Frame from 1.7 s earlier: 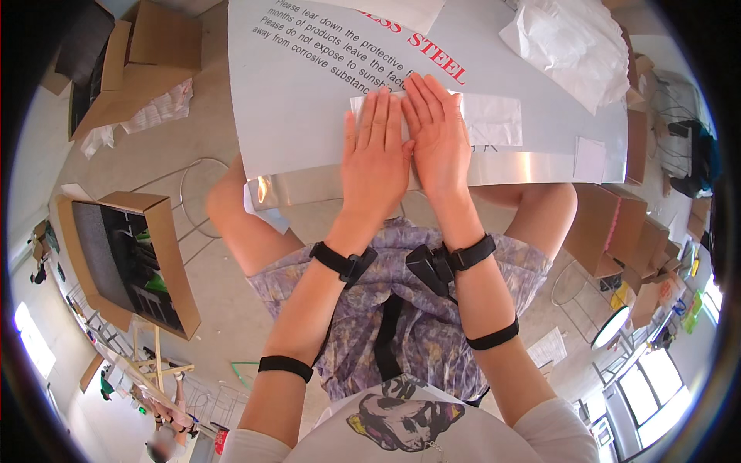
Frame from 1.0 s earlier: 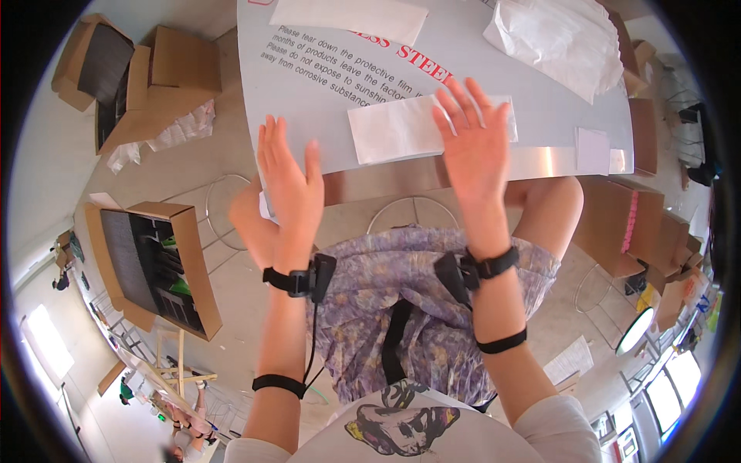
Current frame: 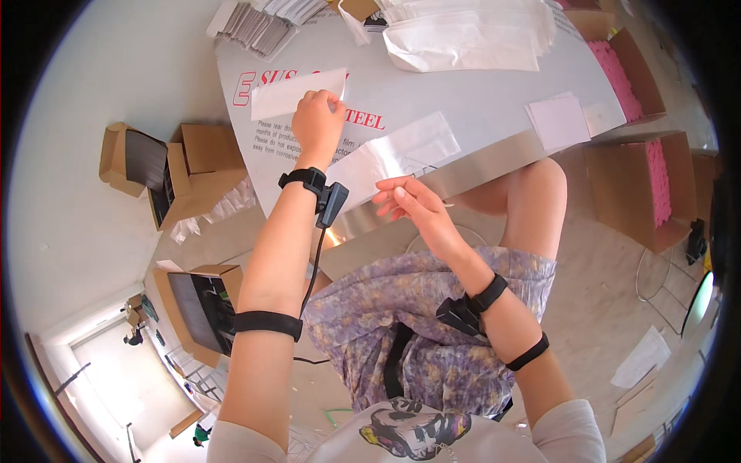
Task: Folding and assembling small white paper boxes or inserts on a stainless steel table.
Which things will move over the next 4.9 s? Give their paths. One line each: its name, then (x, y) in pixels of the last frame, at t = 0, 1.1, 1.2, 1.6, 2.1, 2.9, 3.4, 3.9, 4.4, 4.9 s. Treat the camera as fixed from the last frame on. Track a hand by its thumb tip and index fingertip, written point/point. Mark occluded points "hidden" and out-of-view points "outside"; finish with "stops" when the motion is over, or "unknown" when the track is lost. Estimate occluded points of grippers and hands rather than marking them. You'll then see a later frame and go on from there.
folded white paper sheet: (296, 94) (211, 151) (198, 227) (283, 358) (273, 362) (281, 348) (297, 333) (282, 276) (304, 181) (330, 182)
left hand: (342, 104)/(335, 103) (178, 188)/(183, 178) (168, 268)/(171, 256) (297, 341)/(300, 322) (305, 343)/(303, 332) (320, 342)/(284, 322) (327, 333)/(282, 314) (248, 299)/(248, 269) (258, 212)/(256, 190) (299, 206)/(289, 210)
right hand: (398, 186)/(377, 187) (386, 206)/(379, 194) (365, 245)/(361, 221) (330, 351)/(313, 329) (337, 338)/(312, 325) (335, 343)/(313, 335) (342, 332)/(327, 326) (332, 244)/(309, 234) (379, 170)/(367, 157) (382, 158)/(395, 146)

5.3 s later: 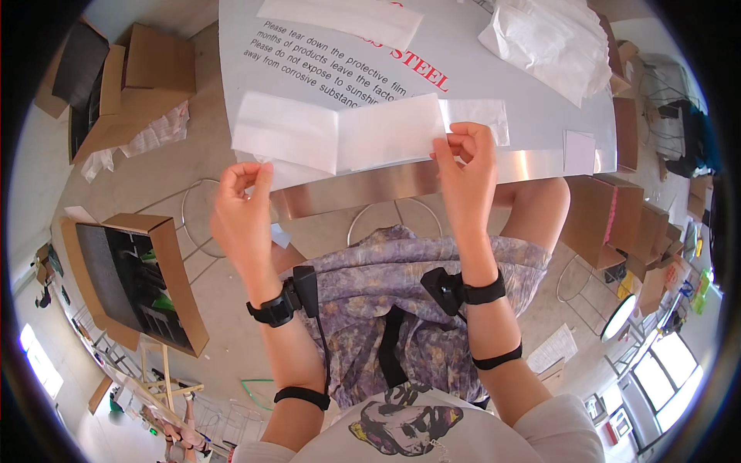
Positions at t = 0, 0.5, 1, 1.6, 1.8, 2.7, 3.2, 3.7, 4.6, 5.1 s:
stack of interfolded white paper: (459, 119) (459, 119) (459, 119) (445, 125) (448, 125) (402, 130) (397, 132) (392, 131) (377, 134) hidden
folded white paper sheet: (342, 135) (345, 139) (345, 138) (340, 140) (342, 139) (289, 132) (289, 132) (289, 132) (308, 142) (365, 132)
left hand: (264, 166)/(257, 172) (274, 174)/(256, 175) (276, 173)/(253, 171) (432, 142)/(424, 103) (432, 143)/(424, 103) (363, 125)/(362, 133) (353, 133)/(349, 139) (351, 133)/(347, 138) (270, 125)/(259, 130) (332, 153)/(316, 116)
right hand: (440, 141)/(453, 130) (430, 144)/(449, 126) (431, 149)/(456, 129) (493, 133)/(505, 138) (499, 129)/(506, 134) (408, 148)/(427, 119) (481, 103)/(455, 73) (488, 104)/(460, 70) (382, 164)/(390, 121) (423, 103)/(401, 80)

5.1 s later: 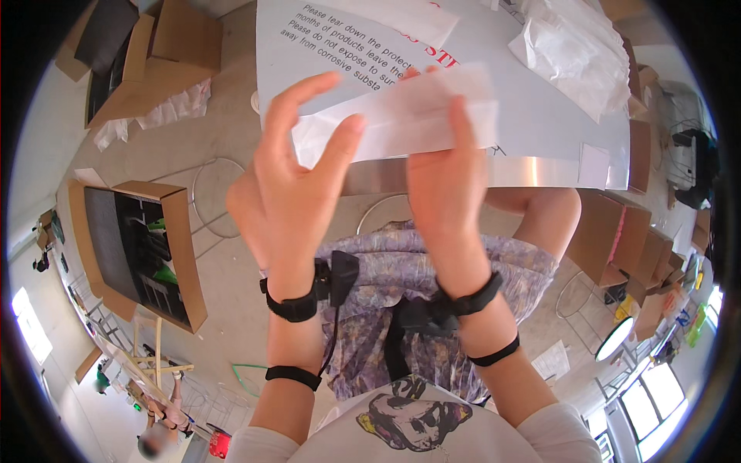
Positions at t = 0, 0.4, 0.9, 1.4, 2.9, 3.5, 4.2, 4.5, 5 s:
stack of interfolded white paper: hidden hidden hidden hidden (457, 126) (451, 125) (451, 125) (451, 125) (478, 123)
folded white paper sheet: (399, 118) (425, 125) (432, 126) (435, 125) (361, 130) (411, 125) (414, 127) (415, 127) (406, 123)
left hand: (369, 132)/(356, 95) (364, 165)/(357, 126) (352, 158)/(372, 133) (356, 154)/(376, 131) (345, 132)/(334, 138) (375, 152)/(362, 137) (382, 132)/(348, 115) (390, 133)/(366, 101) (417, 146)/(383, 101)
right hand: (458, 98)/(436, 75) (512, 114)/(493, 94) (520, 117)/(499, 97) (522, 119)/(505, 100) (381, 100)/(400, 66) (449, 128)/(472, 105) (452, 136)/(479, 114) (448, 122)/(475, 97) (466, 103)/(443, 86)

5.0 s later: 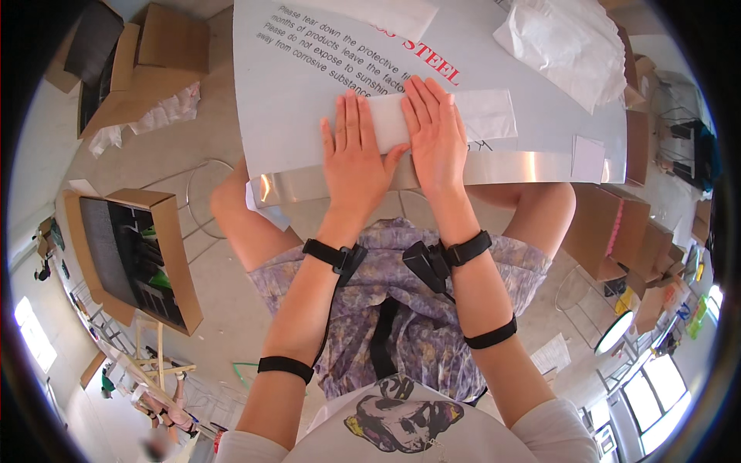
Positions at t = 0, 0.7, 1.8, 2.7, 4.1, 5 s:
folded white paper sheet: (382, 13) outside (343, 444) (379, 414) (358, 132) (364, 125)
left hand: (402, 143)/(365, 98) (408, 38)/(394, 27) (347, 376)/(342, 366) (360, 359)/(357, 355) (281, 164)/(262, 160) (282, 139)/(266, 132)
right hand: (450, 97)/(427, 80) (483, 225)/(465, 205) (371, 374)/(364, 379) (415, 351)/(408, 332) (446, 127)/(460, 117) (441, 140)/(465, 120)

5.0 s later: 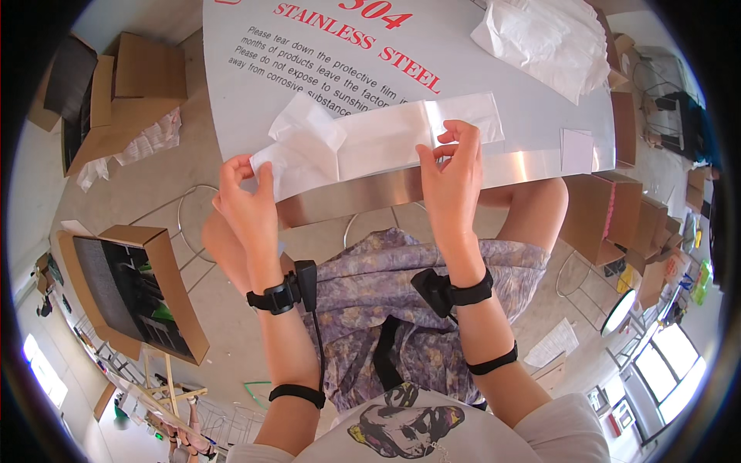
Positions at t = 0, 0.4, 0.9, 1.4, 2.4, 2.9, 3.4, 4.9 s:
stack of interfolded white paper: (439, 122) (439, 122) (439, 122) (438, 128) (393, 136) (389, 136) (386, 137) (357, 143)
folded white paper sheet: (344, 145) (341, 147) (325, 149) (324, 149) (290, 144) (290, 144) (290, 144) (314, 143)
left hand: (264, 165)/(247, 160) (260, 166)/(240, 159) (409, 172)/(408, 133) (424, 153)/(413, 111) (359, 139)/(350, 153) (357, 143)/(351, 156) (353, 143)/(344, 150) (287, 126)/(273, 99)
right hand: (424, 150)/(447, 128) (423, 152)/(447, 128) (482, 134)/(504, 126) (491, 128)/(499, 131) (484, 119)/(488, 86) (504, 118)/(493, 79) (501, 121)/(485, 79) (364, 154)/(375, 109)

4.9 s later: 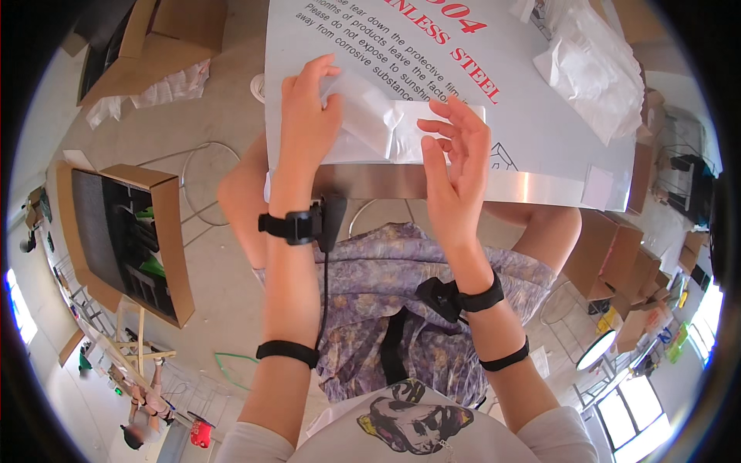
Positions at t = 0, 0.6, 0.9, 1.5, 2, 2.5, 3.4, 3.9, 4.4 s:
folded white paper sheet: (361, 119) (364, 118) (413, 138) (452, 134) (453, 134) (458, 135) (389, 131) (382, 128) (368, 125)
left hand: (343, 95)/(334, 64) (334, 100)/(320, 97) (399, 140)/(386, 128) (380, 167)/(389, 133) (369, 161)/(372, 149) (394, 162)/(402, 78) (362, 166)/(364, 122) (359, 154)/(357, 137) (346, 139)/(334, 128)
right hand: (426, 141)/(449, 101) (429, 162)/(454, 120) (359, 156)/(419, 95) (526, 127)/(507, 106) (521, 127)/(510, 108) (524, 143)/(527, 127) (415, 94)/(435, 58) (407, 90)/(424, 59) (400, 91)/(424, 60)

